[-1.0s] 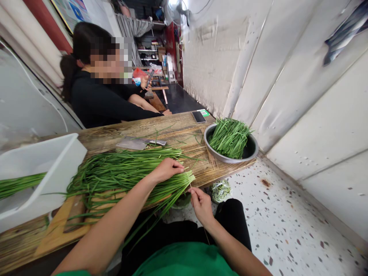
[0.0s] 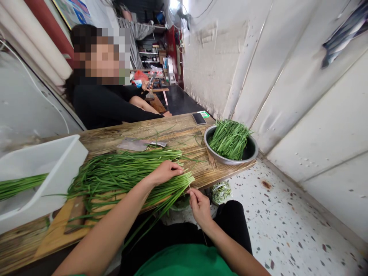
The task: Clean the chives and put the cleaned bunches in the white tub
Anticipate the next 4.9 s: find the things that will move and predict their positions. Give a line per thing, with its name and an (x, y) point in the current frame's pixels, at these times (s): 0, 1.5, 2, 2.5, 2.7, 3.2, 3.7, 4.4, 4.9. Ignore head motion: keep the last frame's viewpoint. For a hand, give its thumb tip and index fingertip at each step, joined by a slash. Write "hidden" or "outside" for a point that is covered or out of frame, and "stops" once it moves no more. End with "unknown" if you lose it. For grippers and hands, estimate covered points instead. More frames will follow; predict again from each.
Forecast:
right hand: (192, 194)/(187, 194) (192, 194)/(186, 193) (192, 202)/(188, 202) (193, 203)/(188, 200) (194, 199)/(188, 198) (194, 192)/(189, 193) stops

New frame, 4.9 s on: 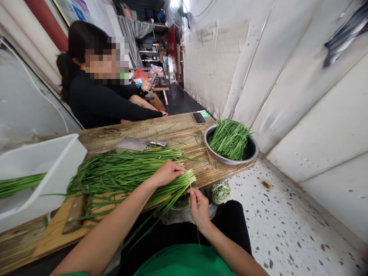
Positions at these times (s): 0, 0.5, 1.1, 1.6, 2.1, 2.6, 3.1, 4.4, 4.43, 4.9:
left hand: (185, 173)/(188, 173) (187, 175)/(186, 179) (188, 179)/(184, 182) (182, 167)/(183, 167) unknown
right hand: (193, 193)/(186, 193) (192, 192)/(187, 193) (190, 193)/(186, 198) (192, 194)/(188, 199) (192, 193)/(188, 197) (192, 189)/(188, 193) (192, 188)/(187, 190) (190, 185)/(186, 192) stops

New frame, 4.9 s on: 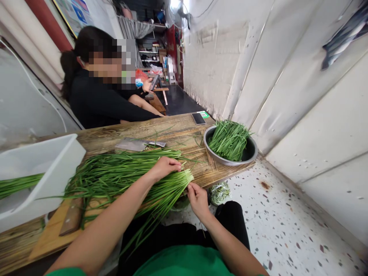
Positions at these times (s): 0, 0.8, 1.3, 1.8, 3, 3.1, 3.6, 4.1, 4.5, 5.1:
left hand: (182, 168)/(183, 168) (182, 169)/(182, 170) (180, 165)/(182, 166) (178, 168)/(178, 167) (183, 166)/(183, 170) (183, 166)/(183, 170) (183, 166)/(183, 170) (183, 167)/(183, 170) (183, 167)/(183, 171) (183, 171)/(184, 175)

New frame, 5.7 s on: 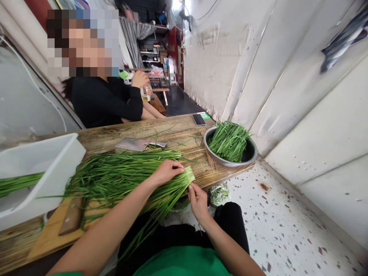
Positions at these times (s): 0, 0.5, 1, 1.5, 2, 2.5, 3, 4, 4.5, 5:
left hand: (184, 170)/(185, 170) (185, 170)/(186, 173) (184, 179)/(182, 182) (183, 168)/(180, 174) (184, 167)/(186, 168) (184, 167)/(185, 169) (184, 167)/(185, 169) (180, 168)/(182, 168) (181, 166)/(182, 167) (183, 167)/(184, 166)
right hand: (191, 187)/(186, 192) (190, 187)/(187, 194) (190, 200)/(186, 204) (191, 194)/(186, 194) (191, 190)/(186, 192) (192, 190)/(186, 190) (192, 189)/(186, 191) (191, 194)/(187, 198) (191, 191)/(187, 194) (191, 188)/(187, 192)

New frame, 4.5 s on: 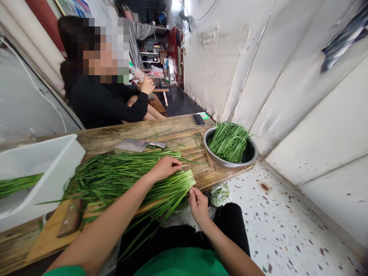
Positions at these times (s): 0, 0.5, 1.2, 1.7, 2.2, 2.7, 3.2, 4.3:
bunch of green chives on a thin skewer: (170, 190) (169, 189) (169, 188) (169, 188) (169, 186) (170, 187) (168, 185) (121, 176)
left hand: (181, 167)/(182, 168) (183, 168)/(184, 167) (183, 167)/(185, 167) (182, 168)/(184, 167) (182, 165)/(184, 164) (185, 167)/(186, 169) (184, 163)/(185, 167) (145, 140)/(136, 128)
right hand: (191, 192)/(187, 195) (191, 189)/(187, 193) (191, 188)/(186, 191) (191, 188)/(186, 192) (191, 186)/(185, 190) (190, 185)/(186, 191) (190, 182)/(187, 189) (142, 143)/(143, 157)

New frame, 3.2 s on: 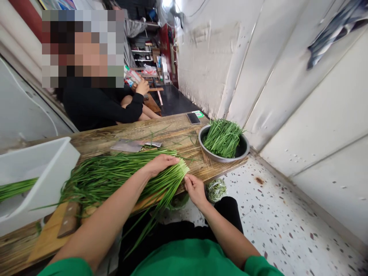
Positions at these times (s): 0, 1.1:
bunch of green chives on a thin skewer: (165, 182) (119, 173)
left hand: (180, 160)/(181, 164) (140, 139)/(130, 128)
right hand: (186, 177)/(184, 184) (137, 141)/(139, 154)

